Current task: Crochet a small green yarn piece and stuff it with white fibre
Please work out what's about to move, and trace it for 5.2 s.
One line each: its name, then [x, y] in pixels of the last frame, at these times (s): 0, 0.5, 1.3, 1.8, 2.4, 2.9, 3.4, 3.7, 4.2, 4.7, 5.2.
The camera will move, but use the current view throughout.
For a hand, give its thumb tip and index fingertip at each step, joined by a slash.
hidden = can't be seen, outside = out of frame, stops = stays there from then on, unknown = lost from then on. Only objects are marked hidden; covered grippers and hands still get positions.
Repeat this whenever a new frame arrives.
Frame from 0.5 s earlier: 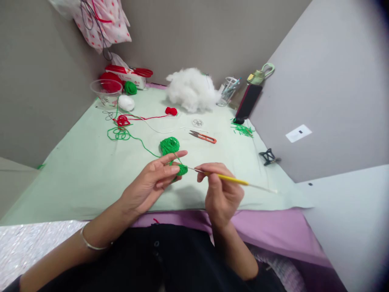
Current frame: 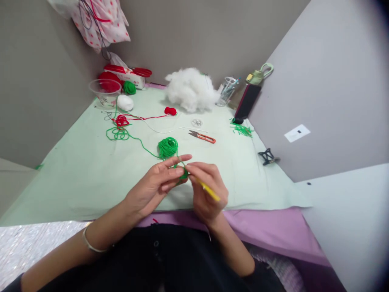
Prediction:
yellow-handled crochet hook: [210, 191] [219, 164] [224, 184] [197, 200] [218, 164] [223, 166] [220, 189] [220, 169] [221, 168] [206, 204] [219, 177]
left hand: [186, 166]/[189, 155] [187, 169]/[188, 153] [185, 166]/[189, 154] [186, 167]/[187, 152] [185, 172]/[190, 157] [183, 172]/[191, 159] [185, 167]/[190, 155] [187, 173]/[189, 152] [187, 173]/[187, 146] [187, 174]/[183, 148] [190, 173]/[191, 156]
right hand: [192, 176]/[186, 168] [208, 162]/[198, 163] [201, 174]/[193, 168] [188, 178]/[181, 172] [209, 163]/[201, 164] [210, 165]/[200, 167] [201, 179]/[193, 172] [204, 166]/[195, 165] [206, 165]/[196, 165] [189, 184]/[181, 176] [199, 171]/[191, 166]

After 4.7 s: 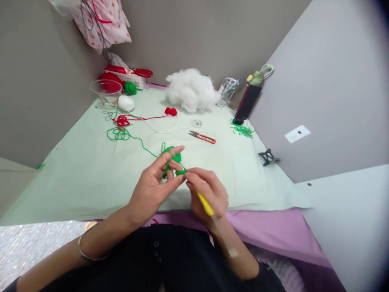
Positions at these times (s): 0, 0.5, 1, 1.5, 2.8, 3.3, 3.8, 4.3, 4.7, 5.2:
yellow-handled crochet hook: [205, 204] [219, 178] [215, 181] [229, 170] [232, 171] [209, 196] [220, 166] [223, 178] [231, 177] [201, 198]
left hand: [186, 174]/[183, 149] [190, 174]/[191, 157] [190, 170]/[189, 151] [185, 166]/[189, 153] [186, 166]/[190, 153] [190, 168]/[193, 157] [189, 172]/[191, 156] [185, 172]/[185, 152] [183, 166]/[188, 154] [187, 167]/[190, 154]
right hand: [189, 184]/[181, 176] [199, 171]/[191, 166] [195, 173]/[189, 166] [211, 168]/[203, 166] [212, 169]/[203, 166] [194, 177]/[187, 171] [208, 165]/[199, 164] [201, 175]/[190, 170] [209, 172]/[200, 167] [190, 178]/[184, 171]

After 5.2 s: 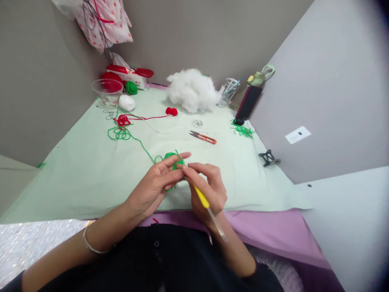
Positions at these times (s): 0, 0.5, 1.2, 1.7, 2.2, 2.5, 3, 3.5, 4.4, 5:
yellow-handled crochet hook: [202, 197] [220, 164] [202, 196] [222, 173] [218, 170] [223, 163] [209, 195] [200, 197] [226, 181] [225, 170]
right hand: [191, 178]/[185, 170] [208, 163]/[200, 162] [190, 178]/[183, 171] [200, 169]/[192, 165] [204, 167]/[197, 164] [212, 162]/[203, 164] [194, 180]/[188, 171] [190, 178]/[184, 170] [204, 174]/[194, 169] [207, 165]/[198, 163]

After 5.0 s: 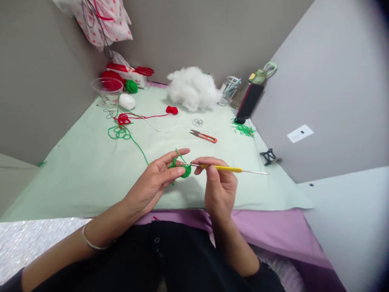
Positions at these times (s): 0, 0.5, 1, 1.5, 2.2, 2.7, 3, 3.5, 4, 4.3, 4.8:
yellow-handled crochet hook: [225, 169] [226, 166] [232, 173] [226, 182] [225, 164] [203, 204] [230, 174] [227, 178] [222, 161] [226, 164] [224, 186]
right hand: [207, 164]/[197, 162] [214, 165]/[203, 165] [213, 169]/[202, 167] [204, 172]/[198, 167] [214, 164]/[203, 164] [188, 180]/[181, 176] [211, 170]/[202, 167] [205, 170]/[198, 165] [212, 161]/[204, 163] [213, 164]/[204, 164] [202, 177]/[191, 172]

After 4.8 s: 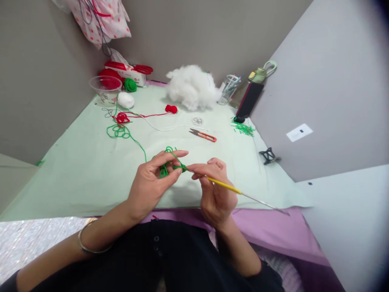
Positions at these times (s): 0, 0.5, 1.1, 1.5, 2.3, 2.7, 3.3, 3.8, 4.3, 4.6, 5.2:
yellow-handled crochet hook: [224, 185] [201, 201] [232, 168] [227, 167] [230, 138] [327, 109] [220, 115] [212, 120] [233, 119] [231, 140] [223, 152]
small green crochet piece: [181, 168] [180, 165] [183, 169] [190, 169] [196, 148] [340, 118] [212, 126] [196, 138] [211, 134] [203, 150] [185, 157]
green yarn ball: [164, 170] [164, 170] [164, 170] [164, 170] [164, 170] [114, 100] [112, 115] [98, 114] stops
left hand: [184, 169]/[188, 154] [186, 165]/[185, 144] [186, 163]/[189, 146] [195, 166]/[196, 147] [185, 140]/[188, 139] [133, 107]/[133, 104] [137, 114]/[135, 110] [179, 92]/[195, 103] [194, 130]/[203, 124] [202, 150]/[203, 123] [189, 159]/[190, 127]
right hand: [202, 176]/[191, 171] [187, 174]/[179, 169] [220, 164]/[210, 164] [208, 163]/[198, 159] [220, 132]/[209, 134] [330, 103]/[353, 104] [218, 110]/[213, 115] [206, 120]/[197, 124] [226, 116]/[215, 119] [219, 136]/[209, 136] [207, 150]/[199, 149]

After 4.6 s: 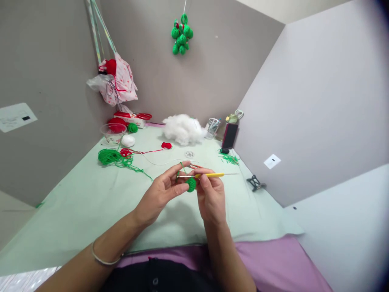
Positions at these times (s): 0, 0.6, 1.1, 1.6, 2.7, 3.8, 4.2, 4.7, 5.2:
yellow-handled crochet hook: [210, 175] [206, 185] [203, 186] [209, 185] [215, 199] [208, 204] [213, 202] [210, 191] [210, 185]
small green crochet piece: [191, 184] [178, 191] [173, 192] [174, 193] [172, 191] [176, 192] [174, 191] [177, 194] [178, 195]
left hand: [190, 185]/[190, 163] [181, 192]/[181, 166] [177, 193]/[172, 162] [177, 192]/[174, 167] [177, 189]/[177, 170] [183, 191]/[180, 172] [179, 187]/[181, 175] [180, 189]/[181, 173] [180, 194]/[182, 178]
right hand: [201, 173]/[195, 172] [194, 184]/[188, 183] [193, 184]/[186, 184] [201, 184]/[193, 186] [199, 194]/[193, 190] [190, 196]/[183, 189] [192, 194]/[185, 189] [196, 189]/[188, 188] [202, 184]/[195, 187]

